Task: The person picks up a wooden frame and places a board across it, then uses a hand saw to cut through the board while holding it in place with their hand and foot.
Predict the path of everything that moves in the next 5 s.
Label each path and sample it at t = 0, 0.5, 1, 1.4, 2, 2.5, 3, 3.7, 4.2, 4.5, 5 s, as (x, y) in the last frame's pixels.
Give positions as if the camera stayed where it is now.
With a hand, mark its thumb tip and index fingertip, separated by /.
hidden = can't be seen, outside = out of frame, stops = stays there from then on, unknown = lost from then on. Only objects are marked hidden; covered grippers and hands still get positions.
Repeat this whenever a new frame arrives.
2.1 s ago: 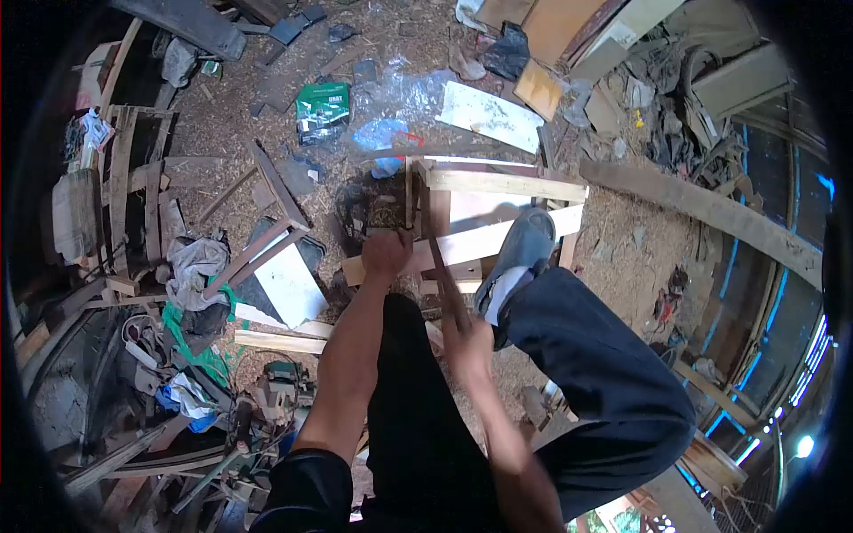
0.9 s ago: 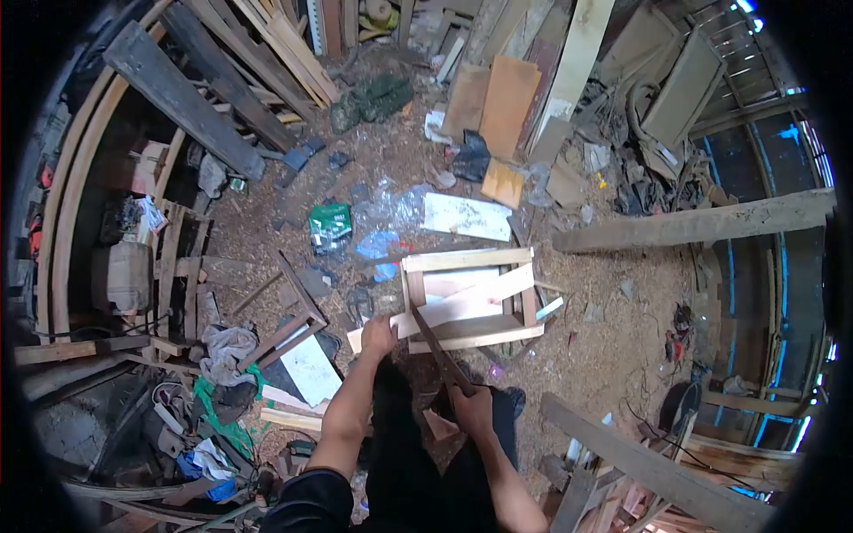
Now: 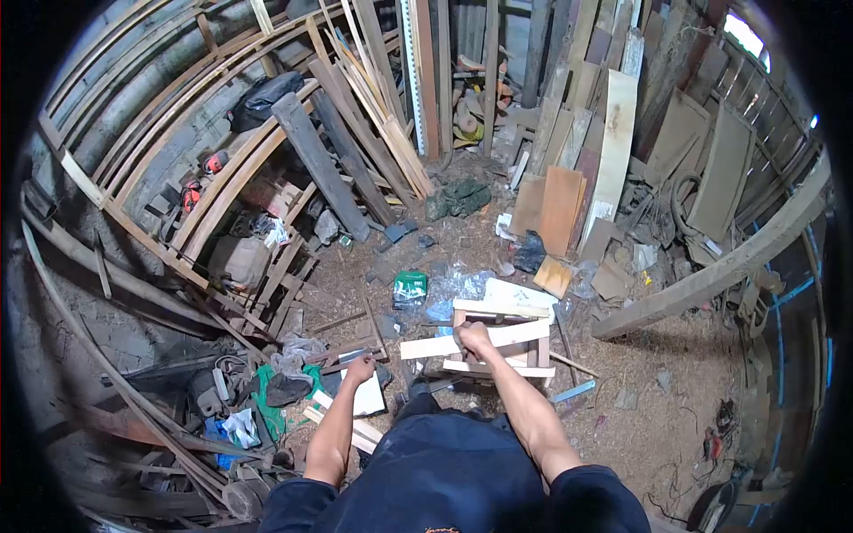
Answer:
hand saw with brown handle: (461, 341) (463, 319) (463, 335) (454, 343) (449, 369) (456, 373) (460, 376) (450, 368) (447, 365) (446, 379) (454, 382)
long pale wooden board: (476, 341) (475, 339) (468, 331) (471, 340) (472, 345) (475, 349) (472, 351) (469, 348) (468, 359) (466, 349) (466, 342)
left hand: (373, 359)/(373, 360) (377, 346)/(377, 349) (415, 342)/(409, 336) (440, 330)/(435, 335) (438, 329)/(433, 341) (438, 337)/(431, 350) (437, 338)/(431, 350) (436, 335)/(432, 346) (434, 345)/(430, 358) (435, 337)/(432, 349) (439, 328)/(436, 339)
right hand: (459, 328)/(459, 336) (460, 297)/(461, 308) (464, 321)/(467, 330) (460, 368)/(459, 378) (443, 394)/(443, 401) (453, 398)/(454, 405) (467, 402)/(470, 410) (448, 393)/(449, 400) (450, 389)/(449, 391) (437, 414)/(438, 417) (452, 422)/(457, 422)

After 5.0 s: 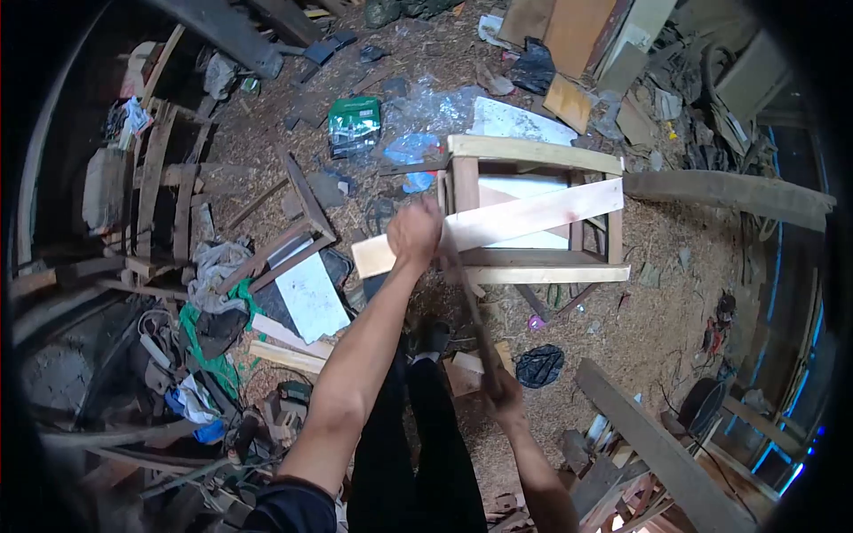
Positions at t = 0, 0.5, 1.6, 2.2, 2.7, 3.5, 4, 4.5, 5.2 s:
hand saw with brown handle: (469, 301) (480, 294) (469, 297) (471, 299) (465, 250) (463, 241) (490, 334) (475, 289) (467, 283)
right hand: (481, 385)/(488, 383) (502, 384)/(501, 392) (465, 372)/(464, 380) (475, 364)/(470, 374) (464, 320)/(468, 329) (463, 306)/(466, 319) (494, 421)/(494, 423) (478, 371)/(477, 378) (457, 368)/(460, 368)

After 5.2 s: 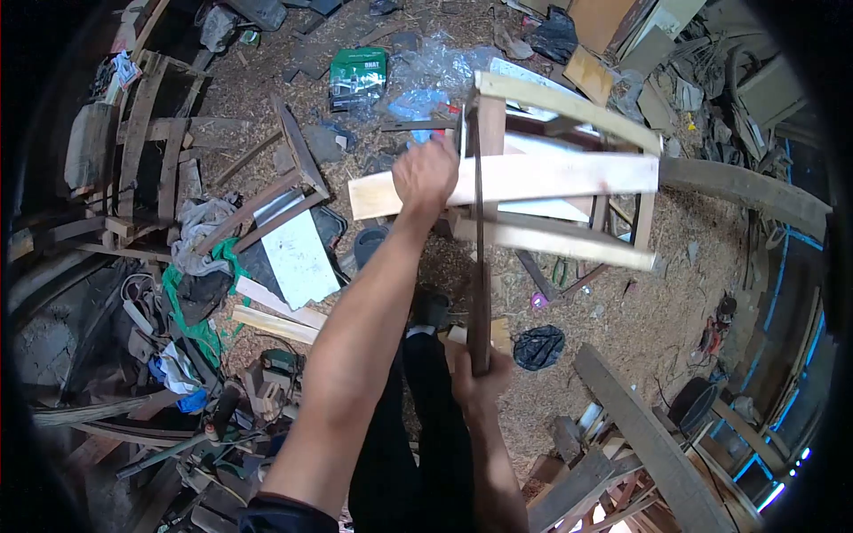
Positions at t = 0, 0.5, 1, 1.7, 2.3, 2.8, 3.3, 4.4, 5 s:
hand saw with brown handle: (480, 248) (498, 235) (509, 266) (493, 168) (491, 227) (496, 237) (521, 284) (526, 242) (492, 225)
long pale wooden board: (507, 177) (517, 195) (520, 191) (525, 188) (515, 180) (519, 189) (514, 175) (520, 185) (519, 190)
left hand: (442, 135)/(435, 162) (447, 157)/(438, 184) (447, 144)/(438, 168) (448, 148)/(439, 176) (441, 136)/(436, 164) (441, 145)/(438, 172) (446, 134)/(441, 162) (457, 149)/(443, 172) (457, 150)/(444, 174)
right hand: (462, 350)/(465, 351) (493, 317)/(491, 332) (507, 360)/(499, 360) (488, 209)/(488, 225) (483, 310)/(486, 326) (489, 335)/(486, 338) (533, 390)/(533, 400) (543, 335)/(523, 355) (506, 298)/(492, 321)

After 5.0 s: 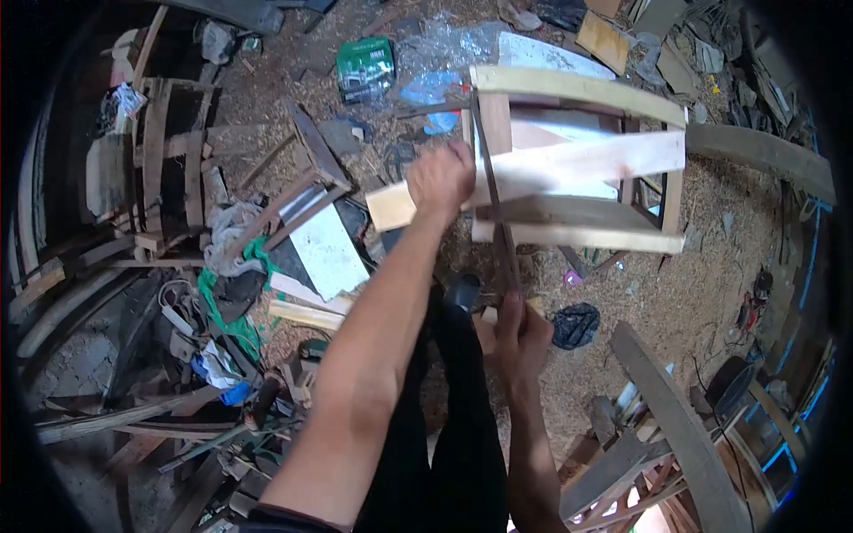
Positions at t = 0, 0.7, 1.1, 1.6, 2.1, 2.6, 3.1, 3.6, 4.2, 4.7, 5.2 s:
hand saw with brown handle: (496, 213) (505, 198) (505, 205) (530, 222) (557, 235) (582, 286) (543, 220) (519, 208) (512, 178) (495, 173) (542, 167)
long pale wooden board: (528, 172) (536, 165) (541, 169) (550, 167) (558, 163) (566, 184) (538, 128) (527, 135) (515, 140) (510, 141) (506, 143)
rectangular wooden frame: (577, 161) (577, 161) (577, 161) (577, 161) (598, 155) (604, 165) (583, 114) (571, 118) (562, 112) stops
left hand: (457, 137)/(449, 162) (459, 137)/(452, 167) (455, 138)/(447, 166) (458, 143)/(449, 172) (469, 140)/(454, 166) (459, 175)/(447, 204) (450, 132)/(438, 159) (440, 131)/(440, 162) (438, 134)/(446, 162) (434, 135)/(441, 168) (443, 137)/(442, 164)
right hand: (513, 289)/(502, 312) (527, 296)/(512, 325) (528, 272)/(511, 319) (546, 284)/(533, 324) (561, 292)/(543, 305) (570, 401)/(552, 415) (556, 293)/(550, 305) (552, 304)/(552, 328) (573, 268)/(574, 309) (562, 241)/(565, 297) (622, 256)/(628, 328)

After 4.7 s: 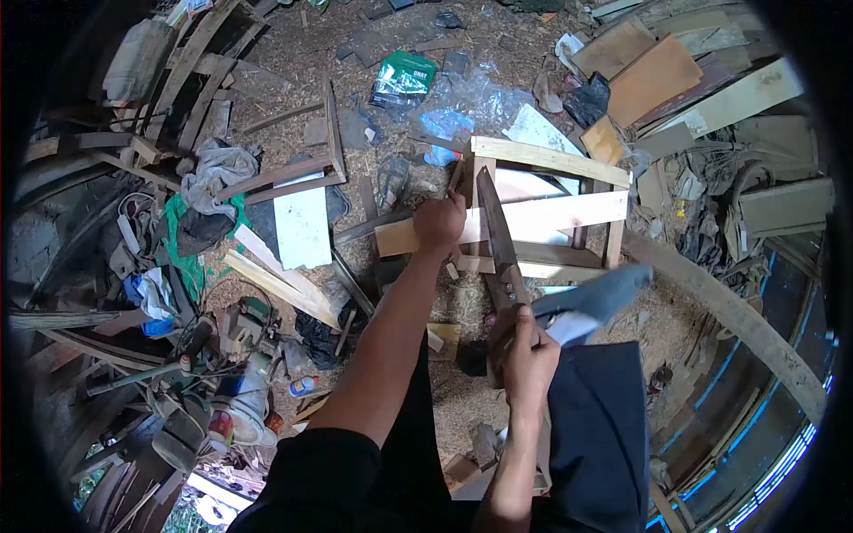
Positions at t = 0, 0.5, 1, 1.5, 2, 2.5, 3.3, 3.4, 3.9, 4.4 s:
hand saw with brown handle: (503, 260) (529, 268) (509, 264) (505, 256) (505, 257) (511, 261) (493, 233) (497, 231) (486, 233) (501, 294)
right hand: (525, 310)/(513, 336) (551, 327)/(543, 361) (542, 326)/(539, 359) (533, 305)/(533, 345) (527, 298)/(518, 327) (534, 316)/(524, 345) (498, 267)/(495, 290) (510, 262)/(505, 286) (494, 262)/(498, 277) (517, 350)/(510, 373)

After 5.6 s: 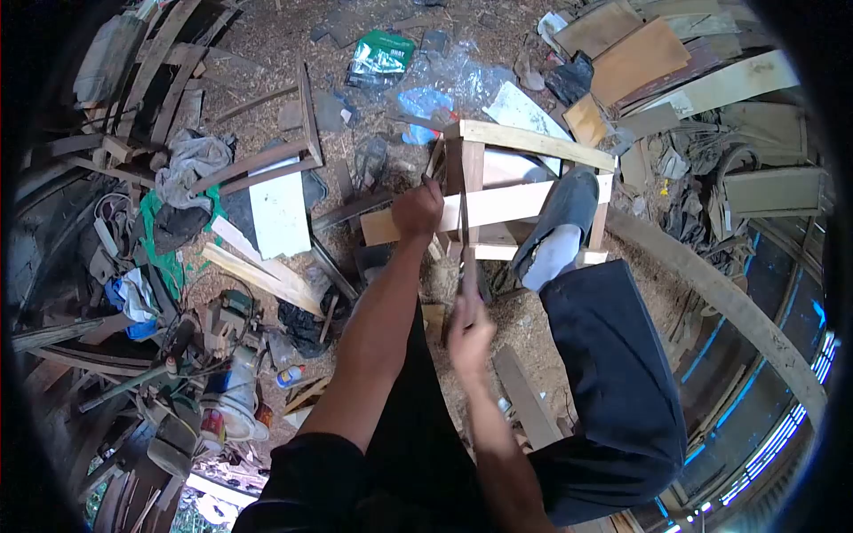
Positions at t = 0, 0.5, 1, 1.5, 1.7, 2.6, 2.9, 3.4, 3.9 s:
hand saw with brown handle: (468, 253) (483, 195) (482, 266) (483, 257) (454, 203) (453, 195) (464, 254) (462, 233) (451, 205)
right hand: (461, 300)/(464, 296) (518, 242)/(521, 288) (501, 328)/(513, 340) (505, 305)/(508, 307) (471, 242)/(482, 264) (461, 218)/(463, 233) (481, 311)/(483, 322) (475, 282)/(479, 298) (458, 226)/(466, 245)

